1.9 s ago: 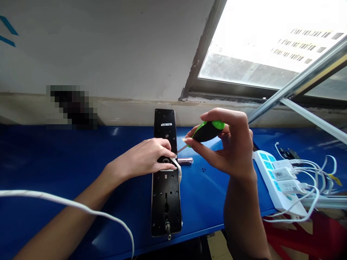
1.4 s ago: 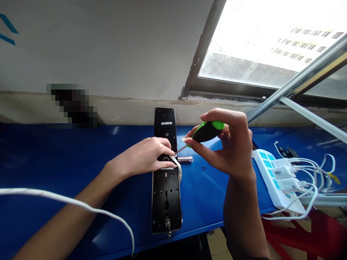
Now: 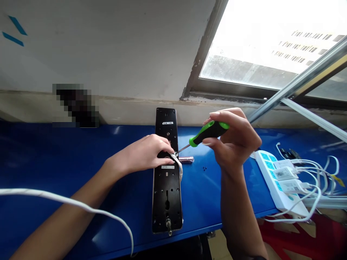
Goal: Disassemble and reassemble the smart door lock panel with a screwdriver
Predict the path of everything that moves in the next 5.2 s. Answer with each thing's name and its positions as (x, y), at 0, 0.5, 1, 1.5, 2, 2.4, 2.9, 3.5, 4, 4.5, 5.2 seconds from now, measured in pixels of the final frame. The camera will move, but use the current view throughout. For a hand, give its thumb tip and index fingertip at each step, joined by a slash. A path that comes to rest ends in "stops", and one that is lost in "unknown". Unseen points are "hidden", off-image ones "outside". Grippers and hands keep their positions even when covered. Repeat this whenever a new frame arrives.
green and black screwdriver: (205, 134) (203, 134) (199, 134) (201, 132) (218, 137) (215, 139) (219, 138) (211, 136) (210, 137) (209, 138) (202, 143)
small black screw: hidden hidden hidden hidden hidden hidden (210, 172) (176, 166) (172, 159) (169, 163) (165, 173)
left hand: (174, 161)/(178, 159) (175, 162)/(177, 159) (176, 162)/(177, 160) (176, 163)/(177, 160) (193, 168)/(195, 162) (194, 173)/(193, 170) (194, 168)/(196, 164) (172, 171)/(177, 171) (173, 164)/(167, 168) (174, 170)/(163, 168) (168, 174)/(163, 173)
right hand: (205, 139)/(215, 115) (216, 136)/(215, 111) (209, 135)/(209, 111) (189, 141)/(210, 113) (211, 134)/(220, 116) (208, 137)/(213, 122) (212, 136)/(220, 119) (211, 127)/(226, 119) (210, 129)/(230, 122) (209, 133)/(228, 124) (186, 155)/(223, 115)

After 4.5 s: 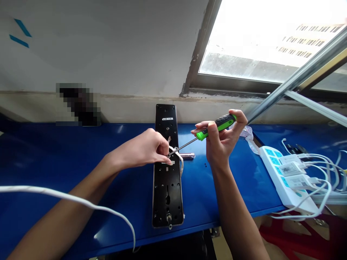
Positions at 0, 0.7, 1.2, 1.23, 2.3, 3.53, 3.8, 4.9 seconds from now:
green and black screwdriver: (208, 131) (198, 132) (178, 178) (177, 181) (154, 232) (156, 226) (155, 220) (149, 239)
small black screw: (169, 157) (163, 165) (149, 205) (147, 208) hidden hidden hidden hidden
left hand: (174, 164)/(163, 162) (168, 168)/(163, 168) (155, 200)/(162, 186) (155, 200)/(162, 186) (159, 199)/(161, 174) (160, 199)/(162, 177) stops
right hand: (208, 125)/(227, 115) (183, 145)/(219, 101) (167, 191)/(191, 168) (166, 192)/(188, 174) (166, 232)/(161, 224) (166, 223)/(162, 223) (183, 217)/(155, 202) (154, 230)/(150, 229)

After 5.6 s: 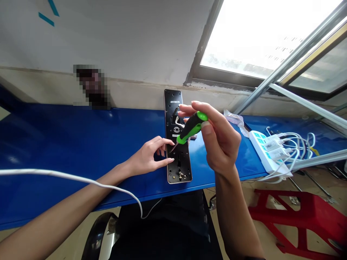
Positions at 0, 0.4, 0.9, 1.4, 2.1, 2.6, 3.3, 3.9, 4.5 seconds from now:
green and black screwdriver: (189, 129) (188, 130) (185, 133) (184, 133) (209, 128) (237, 124) (245, 99) (214, 106) (216, 109)
small black screw: hidden hidden hidden hidden hidden (218, 138) (213, 120) (180, 134) (183, 132)
left hand: (173, 160)/(174, 146) (173, 160)/(174, 146) (173, 160)/(173, 146) (173, 160)/(173, 147) (173, 158)/(177, 143) (208, 144)/(206, 142) (196, 138)/(198, 128) (178, 141)/(178, 142) (182, 139)/(180, 139)
right hand: (206, 127)/(193, 105) (203, 126)/(190, 108) (197, 131)/(184, 113) (193, 134)/(186, 113) (199, 140)/(227, 108) (228, 131)/(247, 111) (234, 106)/(267, 80) (206, 113)/(230, 88) (211, 111)/(234, 92)

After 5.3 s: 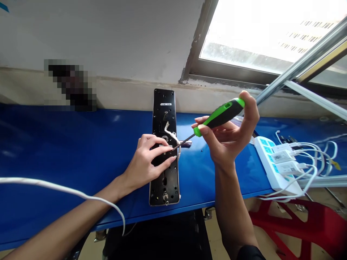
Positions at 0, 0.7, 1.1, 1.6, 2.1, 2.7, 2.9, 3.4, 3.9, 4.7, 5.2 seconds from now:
green and black screwdriver: (214, 121) (196, 132) (201, 134) (199, 129) (194, 129) (191, 134) (194, 131) (197, 131) (196, 131) (194, 134) (227, 128)
left hand: (172, 157)/(173, 150) (171, 162)/(173, 150) (170, 161)/(172, 149) (170, 161)/(173, 149) (169, 161)/(172, 149) (169, 161)/(173, 147) (169, 161)/(172, 147) (168, 161)/(173, 147) (168, 162)/(172, 147) (169, 161)/(172, 147) (178, 162)/(181, 145)
right hand: (199, 131)/(243, 97) (189, 143)/(213, 110) (210, 137)/(214, 112) (220, 130)/(214, 103) (214, 127)/(205, 97) (193, 137)/(200, 113) (210, 133)/(204, 104) (212, 131)/(207, 106) (210, 132)/(209, 104) (192, 137)/(199, 113) (207, 134)/(248, 100)

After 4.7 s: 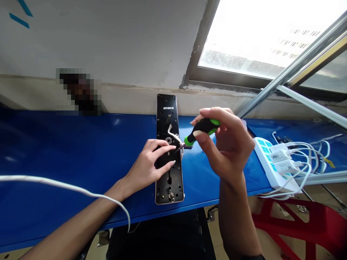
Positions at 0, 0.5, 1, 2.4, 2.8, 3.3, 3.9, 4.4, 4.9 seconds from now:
green and black screwdriver: (199, 132) (227, 127) (227, 132) (199, 114) (202, 119) (202, 120) (198, 112) (178, 111) (180, 105)
small black screw: hidden hidden (213, 148) (162, 139) (160, 144) (162, 145) (161, 135) hidden hidden
left hand: (172, 161)/(175, 147) (182, 160)/(184, 145) (200, 158)/(199, 155) (163, 149)/(163, 142) (161, 149)/(163, 143) (161, 150)/(163, 147) (164, 148)/(164, 141) (163, 150)/(164, 138) (163, 150)/(163, 136)
right hand: (197, 135)/(203, 114) (209, 134)/(243, 103) (219, 135)/(227, 117) (192, 117)/(216, 93) (194, 122)/(219, 102) (190, 123)/(218, 103) (188, 122)/(215, 91) (169, 129)/(181, 89) (190, 113)/(190, 80)

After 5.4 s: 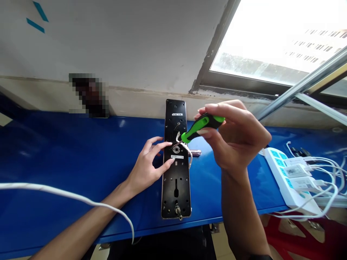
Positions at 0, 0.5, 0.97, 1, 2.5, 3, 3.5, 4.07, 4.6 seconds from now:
green and black screwdriver: (198, 128) (190, 127) (192, 126) (193, 124) (194, 130) (197, 133) (198, 133) (195, 128) (194, 125)
right hand: (201, 132)/(211, 107) (193, 130)/(191, 107) (208, 126)/(201, 102) (208, 127)/(202, 101) (197, 134)/(202, 113) (196, 136)/(204, 117) (205, 137)/(207, 116) (215, 131)/(205, 105) (206, 130)/(205, 102)

